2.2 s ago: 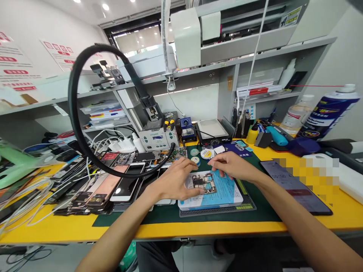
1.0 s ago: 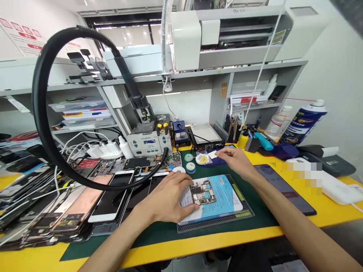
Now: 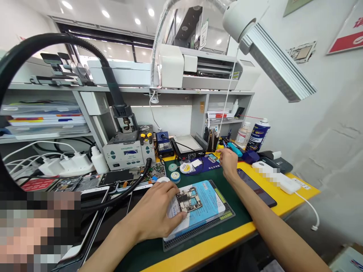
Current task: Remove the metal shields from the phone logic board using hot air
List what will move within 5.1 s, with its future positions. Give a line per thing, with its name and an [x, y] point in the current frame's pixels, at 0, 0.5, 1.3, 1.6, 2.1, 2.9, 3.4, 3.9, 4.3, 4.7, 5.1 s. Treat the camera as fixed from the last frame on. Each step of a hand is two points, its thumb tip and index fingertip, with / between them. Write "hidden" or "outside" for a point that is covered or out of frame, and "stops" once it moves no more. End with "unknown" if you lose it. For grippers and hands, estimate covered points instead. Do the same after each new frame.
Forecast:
right hand: [215, 147]/[216, 145] [208, 152]/[208, 151] [193, 165]/[194, 163] [184, 169]/[183, 163] [184, 171]/[183, 164] [210, 140]/[212, 137] [213, 131]/[215, 128] unknown

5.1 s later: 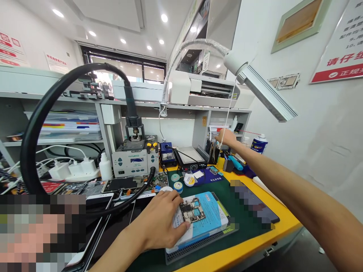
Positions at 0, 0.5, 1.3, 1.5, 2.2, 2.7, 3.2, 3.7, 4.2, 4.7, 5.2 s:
metal tweezers: hidden hidden [221, 139] [221, 138] [221, 137] [217, 145] [202, 165] [190, 182] [189, 180] [198, 178] [208, 183]
right hand: [216, 137]/[218, 134] [217, 133]/[220, 130] [218, 128]/[221, 124] unknown

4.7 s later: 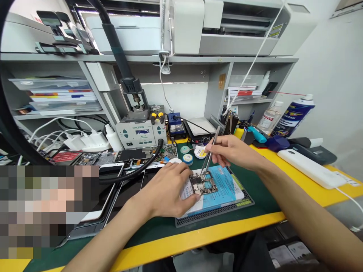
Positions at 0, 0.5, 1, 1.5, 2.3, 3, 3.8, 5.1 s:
metal tweezers: [210, 152] [223, 158] [225, 160] [226, 161] [227, 161] [228, 165] [229, 148] [224, 160]
right hand: [204, 148]/[209, 154] [225, 154]/[221, 160] [224, 160]/[219, 164] [225, 162]/[220, 166] [226, 163]/[221, 168] [232, 164]/[223, 168] [230, 148]/[225, 147] [224, 165]/[219, 164]

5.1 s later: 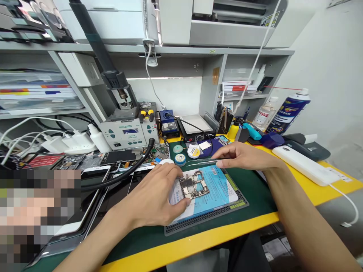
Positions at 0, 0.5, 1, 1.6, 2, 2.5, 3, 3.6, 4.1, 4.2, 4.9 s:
metal tweezers: [217, 161] [215, 148] [215, 152] [216, 153] [216, 154] [215, 154] [204, 158] [204, 162] [203, 163] [203, 164] [200, 164]
left hand: [188, 199]/[183, 179] [188, 198]/[183, 180] [188, 198]/[183, 181] [188, 198]/[183, 180] [188, 199]/[184, 180] [189, 200]/[184, 181] [175, 162]/[177, 157] [174, 161]/[176, 161] [174, 160]/[175, 163] [174, 161]/[175, 165] [174, 161]/[173, 169]
right hand: [216, 167]/[211, 164] [209, 141]/[207, 151] [206, 149]/[204, 154] [206, 151]/[205, 153] [206, 151]/[208, 155] [208, 152]/[206, 155] [201, 164]/[194, 159] [202, 166]/[194, 161] [202, 165]/[192, 159] [202, 166]/[192, 161] [198, 163]/[194, 172]

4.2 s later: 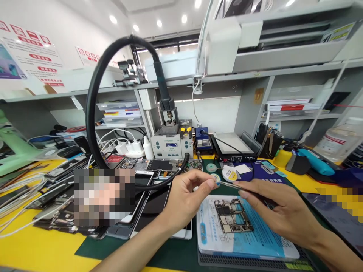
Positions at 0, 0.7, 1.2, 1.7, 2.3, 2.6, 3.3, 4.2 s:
right hand: [244, 194]/[233, 185] [241, 190]/[234, 199] [242, 191]/[234, 192] stops

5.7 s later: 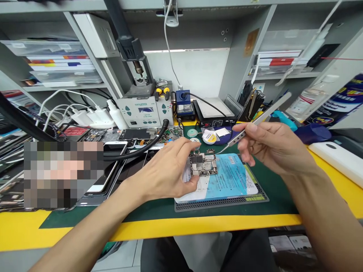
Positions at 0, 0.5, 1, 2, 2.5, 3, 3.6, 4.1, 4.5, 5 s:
phone logic board: [204, 163] [200, 148] [199, 148] [197, 148] [201, 152] [203, 156] [201, 161] [202, 160] [199, 154] [198, 149]
metal tweezers: [256, 122] [260, 131] [257, 133] [252, 142] [254, 135] [251, 133] [249, 144] [252, 152] [252, 155] [272, 145]
left hand: [196, 176]/[202, 146] [193, 162]/[195, 132] [194, 163]/[194, 132] [194, 163]/[187, 131] [198, 160]/[189, 136] [199, 164]/[194, 146] [201, 176]/[198, 146] [198, 174]/[201, 144] [198, 166]/[197, 139] [197, 164]/[194, 134]
right hand: [242, 126]/[233, 131] [230, 133]/[241, 144] [223, 138]/[234, 148] [222, 145]/[220, 153] [230, 137]/[220, 153] [230, 140]/[223, 160] [220, 157]/[222, 176] [220, 163]/[221, 175] [223, 161]/[221, 171] [231, 151]/[228, 161]

